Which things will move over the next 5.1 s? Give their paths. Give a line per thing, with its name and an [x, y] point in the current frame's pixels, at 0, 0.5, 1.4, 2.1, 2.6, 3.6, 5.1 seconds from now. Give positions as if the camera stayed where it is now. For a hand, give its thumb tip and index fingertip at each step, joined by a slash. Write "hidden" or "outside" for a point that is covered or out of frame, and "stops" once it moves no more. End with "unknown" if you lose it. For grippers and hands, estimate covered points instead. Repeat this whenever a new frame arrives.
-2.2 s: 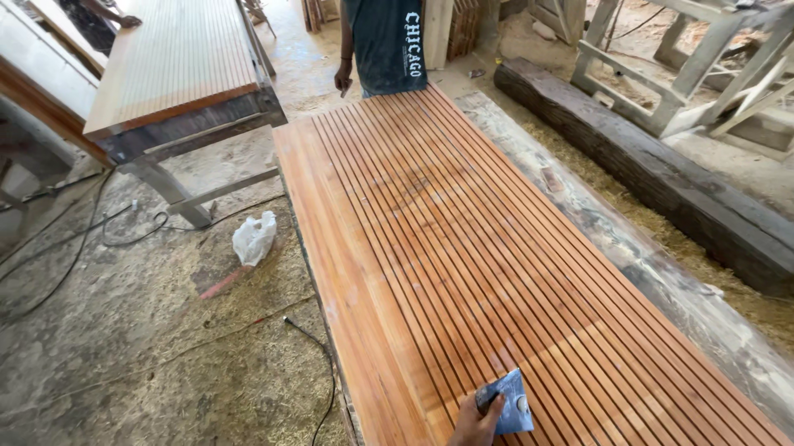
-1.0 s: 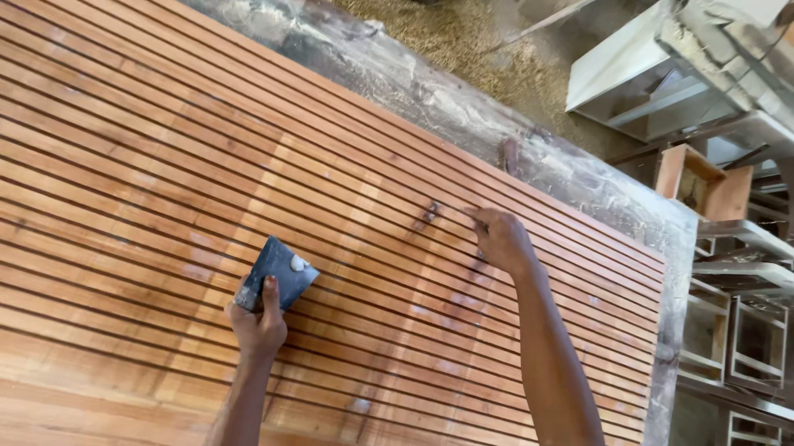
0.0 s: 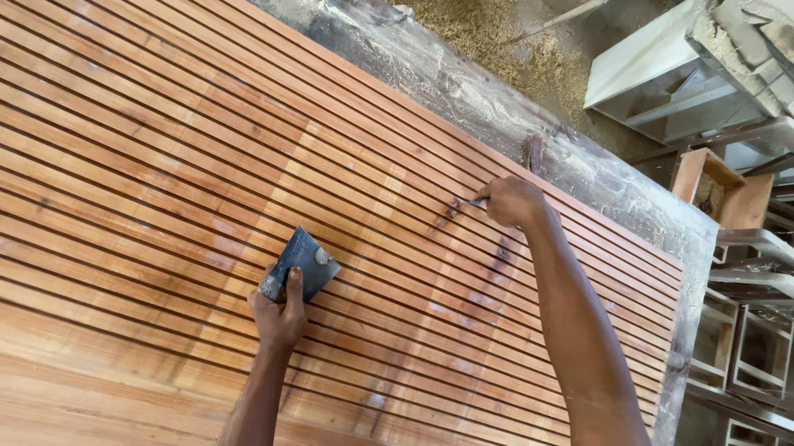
metal scraper with a blob of putty: [300, 266] [302, 266] [406, 371] outside [515, 440] [398, 410] [417, 413]
plain metal scraper: [475, 202] [476, 206] [488, 417] outside outside [550, 253] [560, 406]
left hand: [296, 270]/[302, 273] [296, 267]/[303, 273] [396, 366]/[404, 350] [469, 439]/[465, 430] [520, 422]/[511, 410] [386, 399]/[384, 380] [405, 409]/[404, 397]
right hand: [504, 206]/[477, 199] [487, 213]/[479, 201] [489, 444]/[496, 431] outside outside [571, 259]/[564, 250] [581, 407]/[565, 381]

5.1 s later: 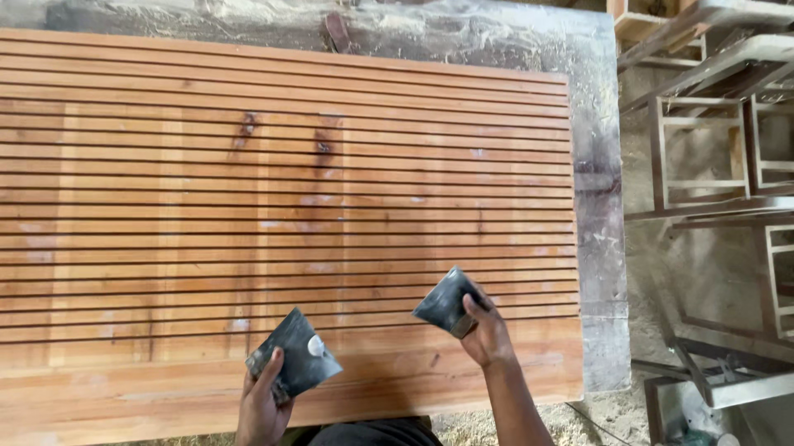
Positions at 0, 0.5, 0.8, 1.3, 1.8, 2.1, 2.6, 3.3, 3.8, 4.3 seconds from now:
metal scraper with a blob of putty: [295, 356] [325, 340] [299, 340] [283, 345] [288, 342] [291, 343] [310, 333] [309, 328] [319, 317] [285, 337]
plain metal scraper: [450, 302] [470, 274] [463, 222] [419, 221] [412, 196] [456, 245] [443, 254] [379, 309] [399, 320] [430, 212]
left hand: [275, 355]/[280, 344] [310, 337]/[321, 328] [282, 341]/[288, 333] [264, 344]/[269, 332] [270, 341]/[276, 335] [274, 339]/[277, 332] [295, 329]/[304, 322] [293, 317]/[304, 322] [306, 300]/[320, 302] [271, 332]/[283, 328]
right hand: [467, 297]/[456, 276] [468, 281]/[457, 259] [476, 214]/[468, 204] [440, 222]/[433, 217] [430, 192]/[426, 187] [478, 248]/[469, 228] [455, 255]/[455, 230] [395, 339]/[365, 323] [409, 345]/[379, 344] [436, 218]/[421, 204]

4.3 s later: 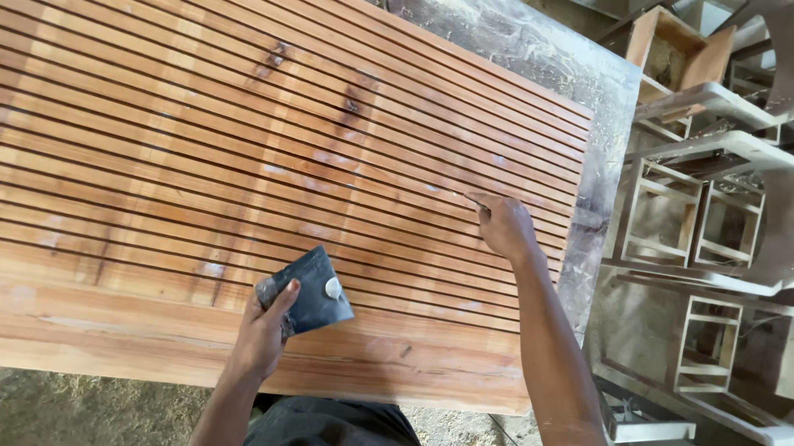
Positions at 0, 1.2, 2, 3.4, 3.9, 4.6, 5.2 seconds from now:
metal scraper with a blob of putty: [308, 292] [308, 304] [330, 295] [359, 203] [366, 206] [262, 122] [218, 147]
plain metal scraper: [478, 204] [460, 191] [469, 201] [391, 259] [412, 253] [403, 244] [385, 216]
left hand: [296, 284]/[307, 282] [296, 295]/[306, 297] [320, 287]/[324, 294] [359, 185]/[377, 195] [362, 183]/[385, 192] [250, 112]/[252, 129] [202, 138]/[215, 136]
right hand: [483, 212]/[469, 194] [475, 195]/[455, 187] [488, 206]/[463, 196] [389, 289]/[369, 253] [406, 280]/[403, 251] [420, 244]/[427, 234] [405, 220]/[405, 214]

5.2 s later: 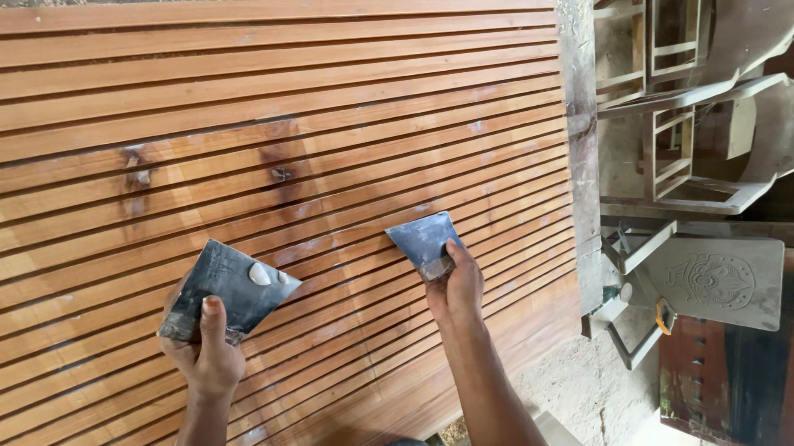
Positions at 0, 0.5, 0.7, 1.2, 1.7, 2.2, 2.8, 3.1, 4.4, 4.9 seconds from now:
metal scraper with a blob of putty: [231, 292] [225, 294] [221, 287] [223, 289] [225, 292] [229, 287] [238, 282] [240, 280] [232, 281] [220, 280]
plain metal scraper: [424, 243] [413, 224] [404, 212] [447, 230] [424, 228] [431, 226] [426, 231] [434, 229] [440, 212] [440, 214]
left hand: [210, 299]/[212, 279] [209, 300]/[204, 274] [203, 301]/[194, 273] [211, 301]/[202, 274] [208, 299]/[201, 272] [213, 298]/[206, 271] [225, 290]/[217, 264] [226, 286]/[218, 261] [221, 286]/[212, 262] [205, 285]/[194, 260]
right hand: [451, 241]/[441, 229] [437, 201]/[428, 212] [417, 182]/[405, 195] [450, 238]/[441, 218] [420, 260]/[429, 218] [434, 258]/[436, 216] [447, 235]/[444, 228] [452, 231]/[445, 214] [466, 220]/[430, 205] [460, 219]/[419, 210]

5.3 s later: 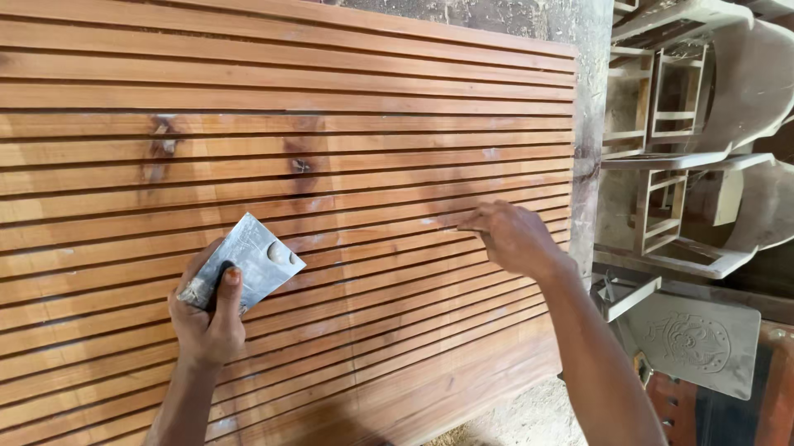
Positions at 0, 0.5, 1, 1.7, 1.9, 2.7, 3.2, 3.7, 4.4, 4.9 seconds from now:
metal scraper with a blob of putty: [244, 264] [359, 303] [471, 350] [292, 282] [272, 294] [283, 281] [290, 282] [291, 280] [295, 271] [303, 271]
plain metal scraper: [464, 228] [511, 296] [559, 368] [502, 283] [478, 262] [468, 247] [469, 241] [470, 253] [444, 257] [443, 241]
left hand: [233, 269]/[226, 243] [343, 299]/[350, 288] [471, 336]/[467, 328] [281, 288]/[281, 275] [260, 298]/[256, 281] [276, 290]/[265, 270] [283, 287]/[271, 268] [282, 285]/[274, 267] [285, 279]/[277, 262] [293, 277]/[287, 259]
right hand: [482, 235]/[457, 224] [516, 309]/[508, 284] [553, 393]/[543, 374] [509, 290]/[492, 269] [488, 267]/[472, 250] [482, 260]/[464, 246] [491, 242]/[463, 239] [484, 265]/[466, 244] [468, 255]/[455, 243] [466, 231]/[455, 226]

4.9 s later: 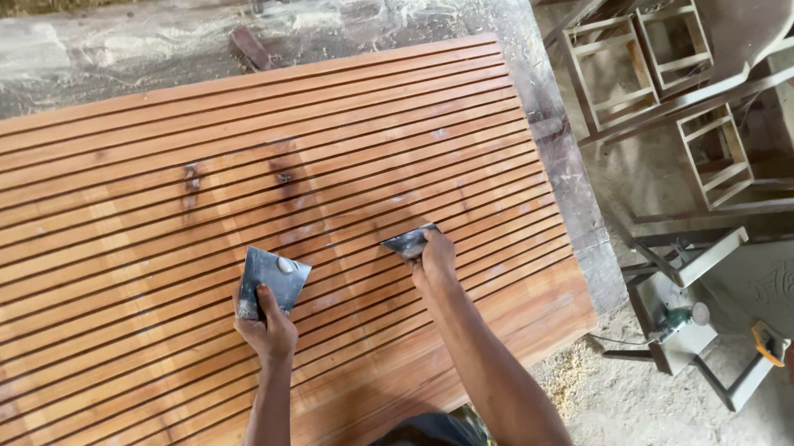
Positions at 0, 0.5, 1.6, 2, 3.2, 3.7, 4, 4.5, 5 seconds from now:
metal scraper with a blob of putty: [273, 282] [289, 282] [362, 375] [349, 430] [270, 427] [271, 428] [267, 436] [265, 432] [278, 427]
plain metal scraper: [411, 242] [522, 229] [530, 276] [425, 285] [386, 316] [386, 299] [393, 300] [386, 301] [376, 311]
left hand: [263, 287]/[259, 276] [277, 283]/[270, 269] [351, 393]/[338, 385] [336, 445]/[335, 433] [257, 445]/[263, 431] [255, 441]/[263, 429] outside/[259, 433] outside/[258, 437] [260, 440]/[271, 429]
right hand: [427, 227]/[419, 226] [546, 233]/[540, 212] [536, 283]/[518, 263] [439, 294]/[418, 280] [405, 328]/[377, 308] [401, 313]/[382, 290] [407, 332]/[377, 303] [416, 308]/[386, 298] [381, 316]/[364, 301]

